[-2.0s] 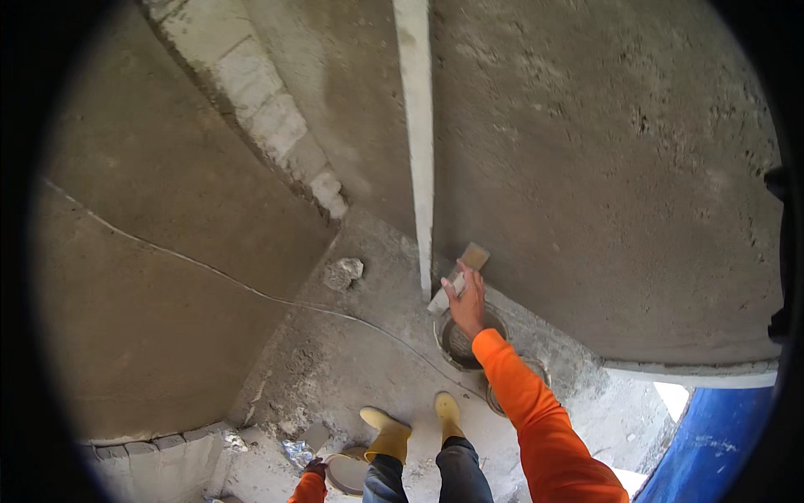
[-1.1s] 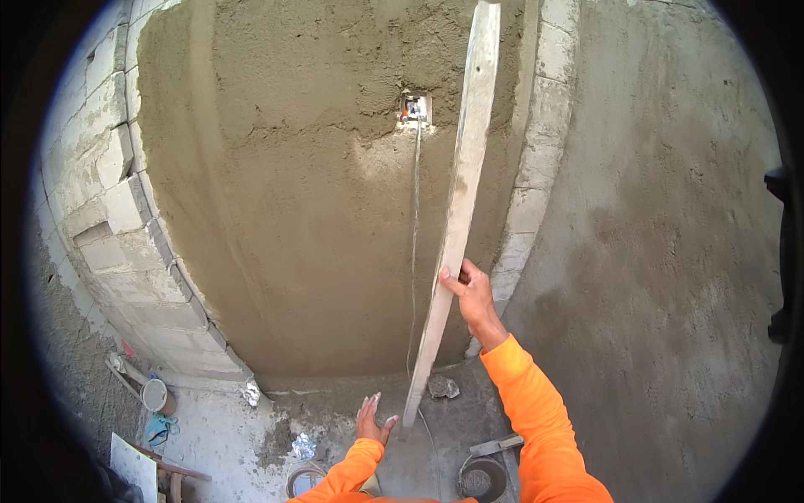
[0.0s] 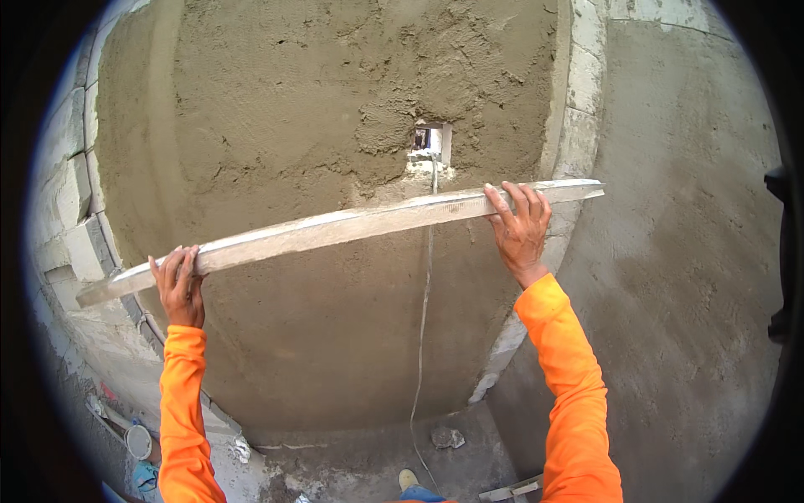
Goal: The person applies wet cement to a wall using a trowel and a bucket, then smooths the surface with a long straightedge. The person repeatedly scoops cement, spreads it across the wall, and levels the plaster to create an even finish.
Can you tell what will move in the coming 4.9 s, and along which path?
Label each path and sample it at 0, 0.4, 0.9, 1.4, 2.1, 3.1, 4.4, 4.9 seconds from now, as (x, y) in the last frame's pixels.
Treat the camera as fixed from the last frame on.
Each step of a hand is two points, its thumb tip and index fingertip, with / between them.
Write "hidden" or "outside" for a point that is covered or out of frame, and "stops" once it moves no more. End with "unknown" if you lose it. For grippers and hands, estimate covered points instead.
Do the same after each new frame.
long aluminium straightedge: (345, 226) (379, 180) (374, 131) (371, 88) (380, 33) outside (287, 223) (336, 346)
left hand: (199, 275)/(194, 249) (264, 217)/(269, 193) (240, 171)/(246, 146) (221, 126)/(233, 99) (225, 64)/(241, 38) (267, 9)/outside (254, 247)/(253, 236) (300, 370)/(294, 363)
right hand: (490, 214)/(491, 186) (511, 167)/(505, 146) (505, 138)/(498, 116) (501, 106)/(497, 84) (508, 68)/(506, 48) (544, 56)/(539, 36) unknown

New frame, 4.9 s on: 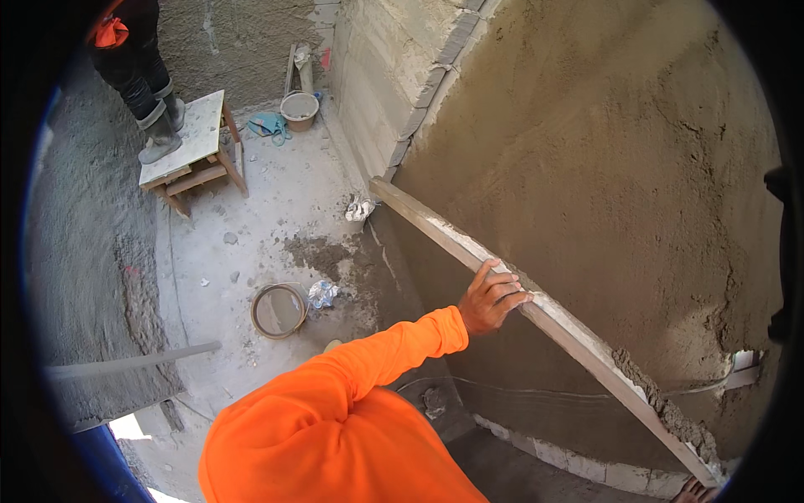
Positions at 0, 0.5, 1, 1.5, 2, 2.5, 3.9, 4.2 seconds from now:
long aluminium straightedge: (538, 308) (541, 336) (505, 329) (493, 388) (486, 412) (520, 353) (728, 305) (758, 261)
left hand: (515, 299)/(527, 296) (406, 310)/(404, 286) (250, 385)/(242, 385) (295, 355)/(290, 350) (273, 360)/(269, 356) (318, 349)/(312, 336) (648, 115)/(672, 113) (714, 140)/(740, 146)

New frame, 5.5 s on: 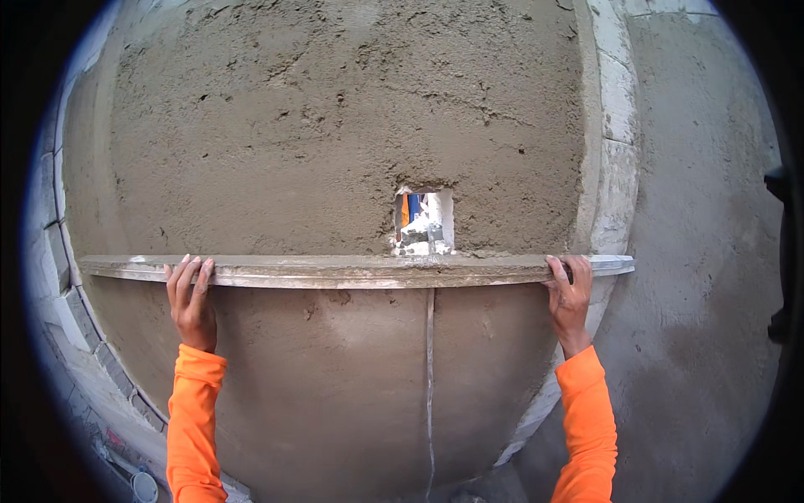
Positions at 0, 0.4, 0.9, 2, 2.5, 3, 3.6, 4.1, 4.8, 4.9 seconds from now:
long aluminium straightedge: (364, 272) (356, 220) (354, 165) outside outside outside outside outside (327, 63) (326, 103)
left hand: (202, 280)/(207, 261) (171, 245)/(176, 219) (161, 195)/(172, 163) (162, 41)/(180, 12) (169, 11)/outside (179, 10)/outside outside outside (176, 132)/(190, 94) (172, 192)/(175, 154)
right hand: (551, 279)/(552, 257) (544, 230)/(543, 204) (550, 207)/(550, 180) (544, 47)/(541, 21) (548, 19)/outside (553, 11)/outside outside outside (569, 73)/(559, 45) (570, 87)/(558, 57)

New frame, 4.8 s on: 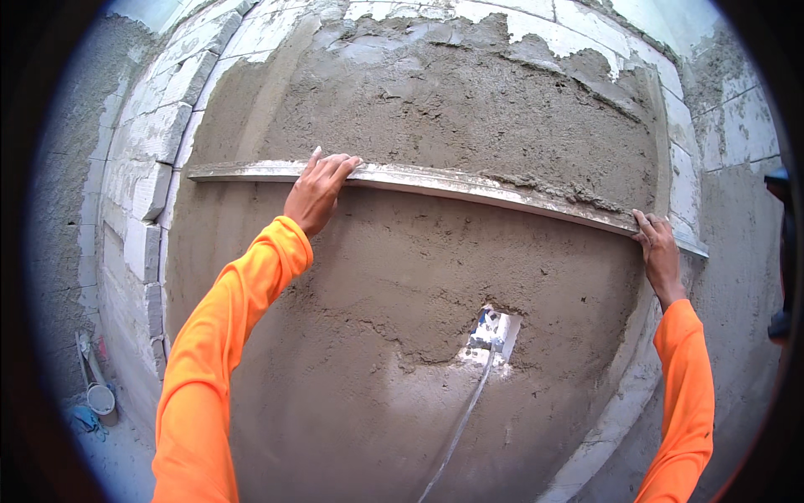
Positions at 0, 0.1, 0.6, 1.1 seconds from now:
long aluminium straightedge: (465, 187) (456, 221) (418, 418) (377, 478)
left hand: (329, 180)/(352, 158) (308, 224)/(325, 199) (246, 426)/(238, 409) outside/(225, 488)
right hand: (640, 235)/(637, 209) (636, 249)/(633, 222) (669, 327)/(662, 333) unknown

